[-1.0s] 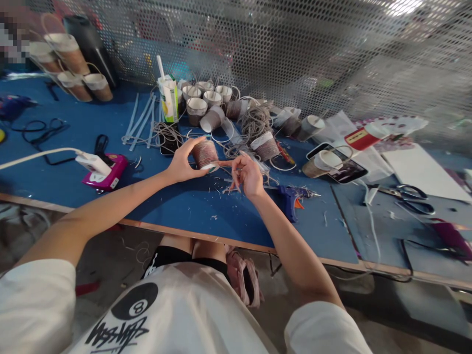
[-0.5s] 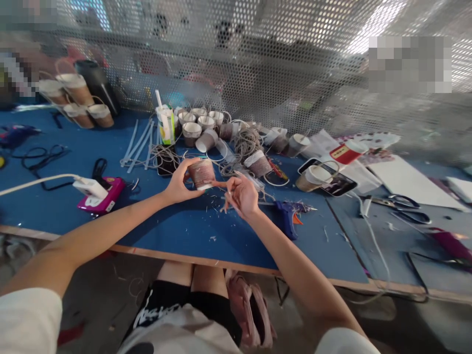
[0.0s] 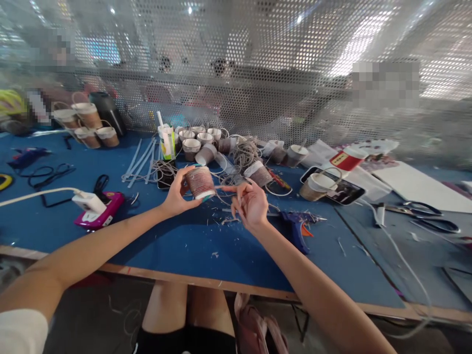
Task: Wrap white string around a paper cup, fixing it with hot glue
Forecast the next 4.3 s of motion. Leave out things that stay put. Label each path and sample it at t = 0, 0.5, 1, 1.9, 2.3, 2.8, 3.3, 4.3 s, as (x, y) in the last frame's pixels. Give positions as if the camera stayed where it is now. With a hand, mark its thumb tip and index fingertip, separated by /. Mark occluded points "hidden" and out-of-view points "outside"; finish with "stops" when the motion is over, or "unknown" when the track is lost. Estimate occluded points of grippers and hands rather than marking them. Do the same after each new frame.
strand of white string: (223, 195) (221, 198) (219, 195) (216, 206) (220, 206) (219, 203) (221, 193) (217, 195)
left hand: (202, 200)/(193, 169) (203, 205)/(195, 171) (198, 203)/(191, 168) (197, 208)/(193, 169) (201, 217)/(200, 172) (204, 209)/(199, 171) (204, 206)/(199, 173) (200, 208)/(189, 173)
right hand: (248, 179)/(241, 198) (241, 183)/(232, 201) (247, 178)/(239, 198) (210, 208)/(218, 169) (210, 209)/(218, 170) (215, 207)/(222, 207) (228, 186)/(227, 201) (215, 190)/(216, 206)

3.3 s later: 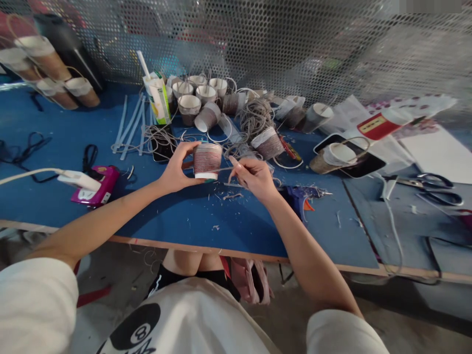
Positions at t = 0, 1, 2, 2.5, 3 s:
strand of white string: (226, 169) (221, 171) (219, 177) (218, 172) (221, 169)
left hand: (207, 181)/(201, 144) (202, 184)/(189, 145) (208, 195)/(194, 140) (207, 180)/(194, 141) (205, 184)/(192, 142)
right hand: (234, 163)/(232, 177) (219, 166)/(220, 181) (212, 171)/(207, 173) (216, 168)/(226, 186) (219, 165)/(223, 182)

